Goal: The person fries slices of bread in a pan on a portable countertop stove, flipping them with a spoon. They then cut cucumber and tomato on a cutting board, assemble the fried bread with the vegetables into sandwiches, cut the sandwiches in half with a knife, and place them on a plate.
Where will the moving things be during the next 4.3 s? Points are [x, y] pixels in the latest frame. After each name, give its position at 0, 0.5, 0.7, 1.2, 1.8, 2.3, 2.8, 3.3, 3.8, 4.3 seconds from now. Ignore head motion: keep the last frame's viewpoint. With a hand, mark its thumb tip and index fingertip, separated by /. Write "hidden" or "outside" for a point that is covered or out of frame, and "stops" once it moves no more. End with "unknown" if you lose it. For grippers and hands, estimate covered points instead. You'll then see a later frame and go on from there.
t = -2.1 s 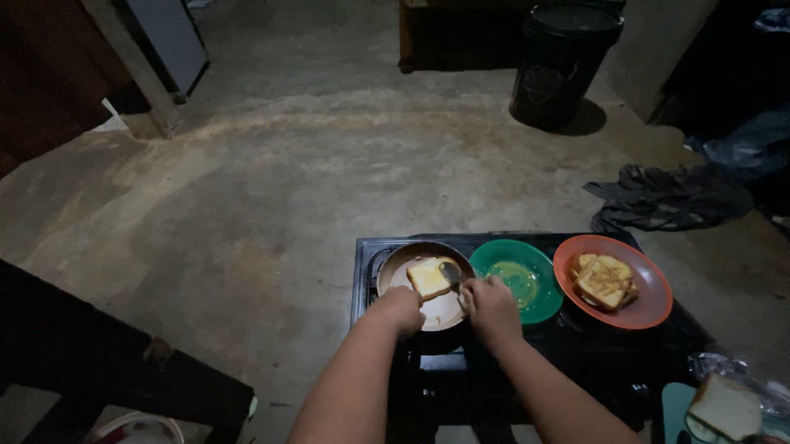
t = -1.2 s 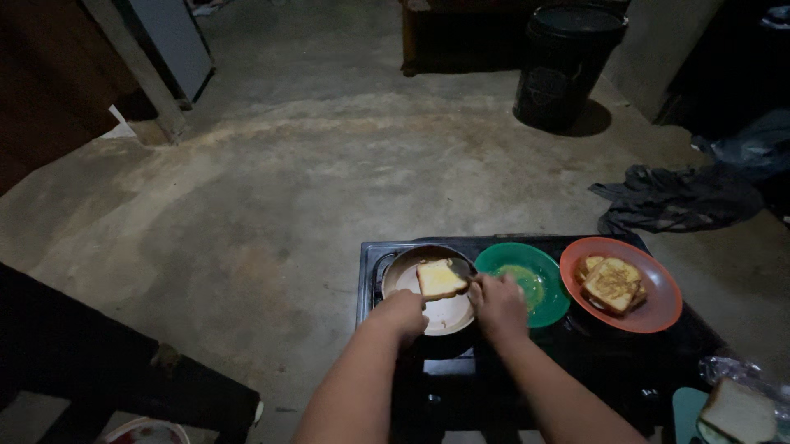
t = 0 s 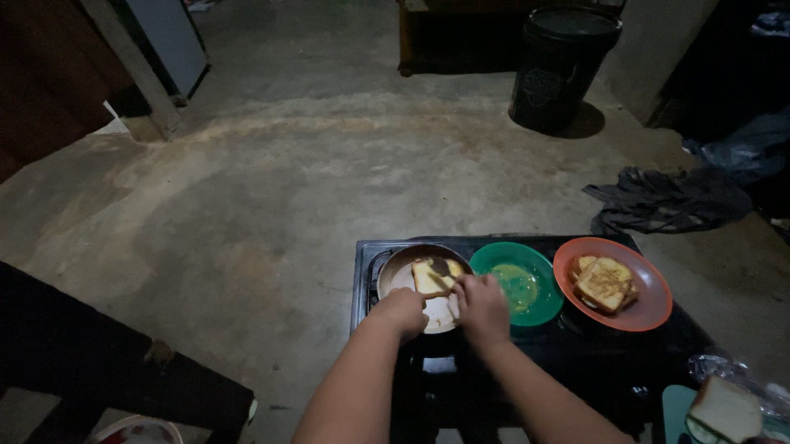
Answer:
egg-coated bread slice: [437, 276] [436, 277] [430, 285] [432, 289] [432, 290] [431, 288] [429, 291] [425, 293] [425, 292] [421, 298]
metal spoon: [447, 274] [443, 284] [442, 293] [462, 283] [453, 290] [432, 310] [441, 294] [440, 295] [433, 312] [441, 288]
left hand: [422, 319]/[424, 309] [420, 320]/[421, 310] [422, 322]/[423, 314] [404, 339]/[405, 314] [405, 334]/[405, 314] [407, 328]/[403, 312] [405, 320]/[403, 309] [406, 324]/[402, 313] [408, 332]/[401, 316] [400, 332]/[393, 314]
right hand: [457, 287]/[461, 281] [452, 298]/[456, 293] [454, 309]/[455, 301] [483, 280]/[478, 283] [476, 287]/[470, 290] [459, 302]/[453, 309] [461, 289]/[460, 298] [465, 283]/[459, 291] [456, 301]/[448, 307] [460, 284]/[458, 288]

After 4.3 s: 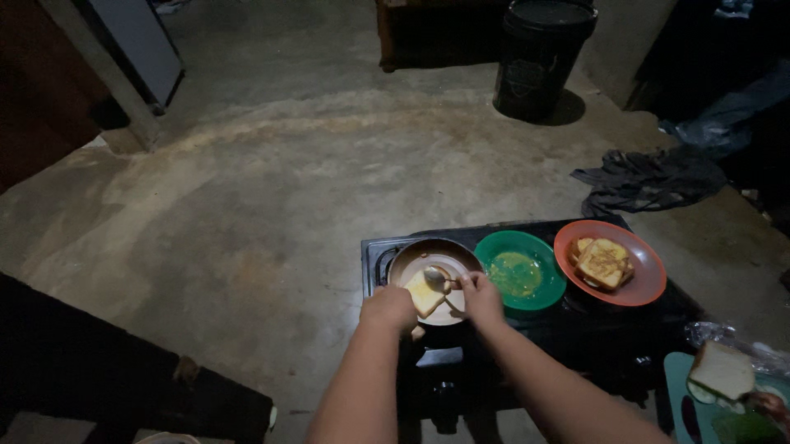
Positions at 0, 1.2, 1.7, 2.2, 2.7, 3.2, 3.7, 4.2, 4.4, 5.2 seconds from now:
egg-coated bread slice: [426, 291] [424, 290] [426, 288] [426, 287] [417, 273] [428, 270] [439, 260] [422, 291] [426, 291] [434, 281]
metal spoon: [444, 280] [462, 289] [467, 281] [466, 297] [441, 285] [453, 289] [469, 279] [433, 296] [447, 291] [502, 266]
left hand: [411, 326]/[402, 309] [413, 309]/[397, 292] [403, 304]/[398, 292] [407, 305]/[399, 294] [401, 305]/[400, 298] [416, 307]/[410, 291] [416, 307]/[415, 302] [414, 323]/[406, 304] [413, 320]/[409, 305] [420, 304]/[416, 294]
right hand: [463, 275]/[460, 279] [480, 290]/[477, 287] [485, 284]/[481, 282] [488, 291]/[484, 293] [455, 281]/[451, 283] [475, 291]/[470, 289] [478, 291]/[474, 284] [444, 303]/[446, 300] [460, 298]/[462, 297] [516, 282]/[516, 279]

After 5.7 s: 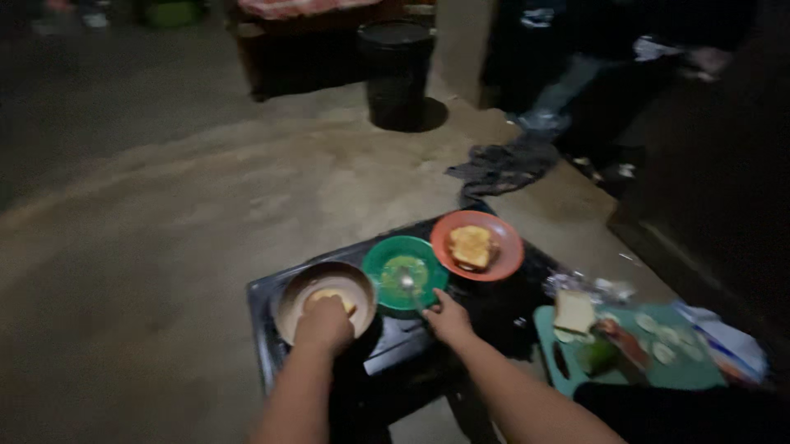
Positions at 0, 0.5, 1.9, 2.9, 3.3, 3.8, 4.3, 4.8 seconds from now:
cucumber piece: [597, 355] [597, 355] [591, 351] [571, 359] [517, 322] [550, 329] [553, 318] [533, 330]
kitchen knife: [630, 364] [630, 364] [630, 364] [626, 388] [571, 376] [597, 385] [596, 388] [591, 364]
left hand: [342, 320]/[339, 311] [390, 317]/[385, 309] [593, 333]/[576, 321] [566, 369]/[554, 356] [532, 329]/[507, 319] [557, 336]/[537, 323] [562, 325]/[540, 315] [543, 335]/[520, 326]
right hand: [420, 311]/[432, 284] [479, 315]/[496, 300] [640, 367]/[642, 372] [644, 432]/[643, 429] [574, 406]/[575, 399] [597, 415]/[593, 409] [603, 420]/[599, 414] [588, 392]/[589, 386]

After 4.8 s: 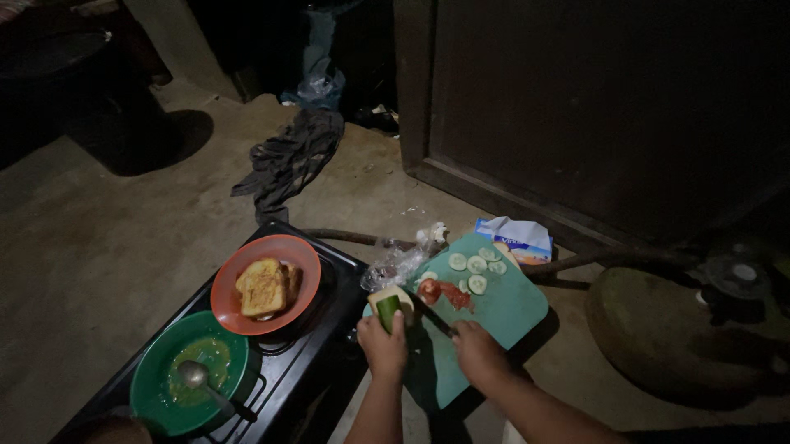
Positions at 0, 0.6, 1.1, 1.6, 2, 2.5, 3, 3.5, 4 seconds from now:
plain white bread slice: [390, 302] [399, 315] [363, 322] [370, 323] [383, 320] [389, 321] [391, 324] [403, 315] [488, 280]
cucumber piece: [389, 312] [397, 321] [358, 327] [364, 326] [374, 323] [380, 325] [381, 325] [389, 318] [453, 291]
kitchen knife: [439, 323] [475, 299] [425, 344] [436, 327] [478, 302] [447, 293] [464, 295] [469, 297] [499, 346]
tomato slices: [444, 294] [468, 274] [470, 280] [470, 280] [472, 272] [486, 278] stops
cucumber slice: [428, 277] [450, 259] [463, 255] stops
cucumber slice: hidden hidden [393, 318] [411, 292] [453, 266] stops
left hand: [398, 313]/[379, 314] [405, 323]/[387, 326] [370, 324]/[358, 339] [375, 325]/[362, 338] [385, 323]/[373, 334] [389, 326]/[375, 337] [391, 326]/[379, 338] [396, 321]/[388, 330] [445, 298]/[455, 308]
right hand: [456, 340]/[456, 331] [489, 320]/[492, 310] [451, 364]/[450, 358] [454, 351]/[454, 339] [494, 327]/[496, 317] [457, 314]/[459, 305] [475, 319]/[480, 311] [493, 328]/[485, 316] [488, 283]/[490, 280]

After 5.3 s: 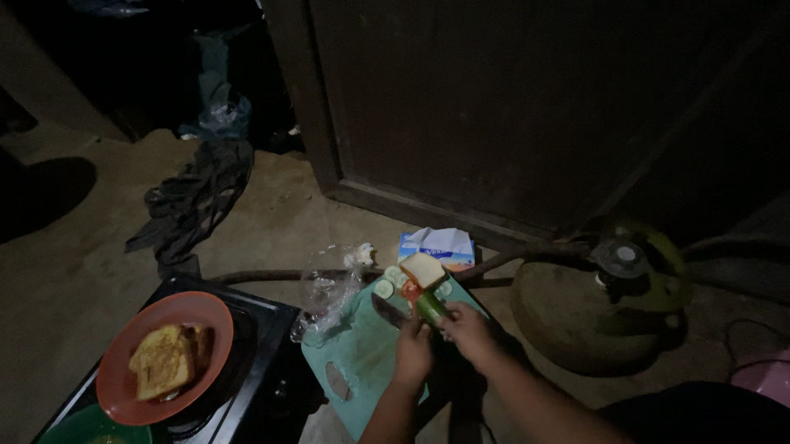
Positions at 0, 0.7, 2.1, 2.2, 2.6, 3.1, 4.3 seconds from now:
cucumber piece: [432, 310] [452, 295] stops
kitchen knife: [397, 317] [398, 321] [412, 332] stops
teal cutting board: [393, 352] [393, 352] [393, 352] [393, 352] [393, 352] [395, 345] [374, 344]
white tissue: [439, 239] [439, 239] [410, 221] [399, 221] [381, 317] [405, 315] [333, 271]
clear plastic bag: [328, 300] [328, 300] [328, 300] [328, 300] [328, 300] [333, 288] [310, 228]
left hand: [425, 328]/[425, 313] [419, 338]/[412, 320] [398, 301]/[392, 290] [386, 314]/[378, 302] [356, 369]/[342, 356] [349, 377]/[335, 367] [363, 354]/[351, 340]
right hand: [436, 317]/[437, 306] [455, 314]/[466, 289] [414, 214]/[410, 201] [405, 215]/[402, 203] [386, 311]/[379, 301] [353, 332]/[350, 327] [352, 253]/[336, 249]

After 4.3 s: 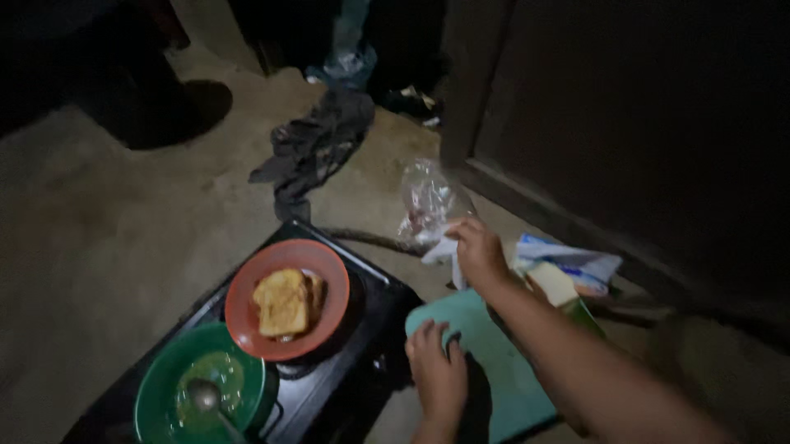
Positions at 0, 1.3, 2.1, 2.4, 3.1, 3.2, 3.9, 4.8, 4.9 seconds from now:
teal cutting board: [500, 358] [513, 367] [512, 364] [511, 367] [514, 362] stops
white tissue: [444, 255] [490, 381] [485, 342] [497, 387] [456, 303] [457, 314] [486, 387] [445, 315] [449, 328]
left hand: [454, 348]/[443, 329] [444, 356]/[426, 340] [450, 395]/[427, 374] [450, 394]/[426, 374] [437, 387]/[415, 356] [438, 386]/[417, 357] [442, 372]/[422, 354] [438, 384]/[423, 360] [438, 378]/[424, 357]
right hand: [466, 241]/[450, 232] [501, 400]/[493, 390] [501, 357]/[487, 341] [508, 397]/[498, 383] [461, 333]/[447, 307] [461, 348]/[450, 320] [497, 416]/[475, 394] [456, 340]/[437, 320] [464, 357]/[443, 336]

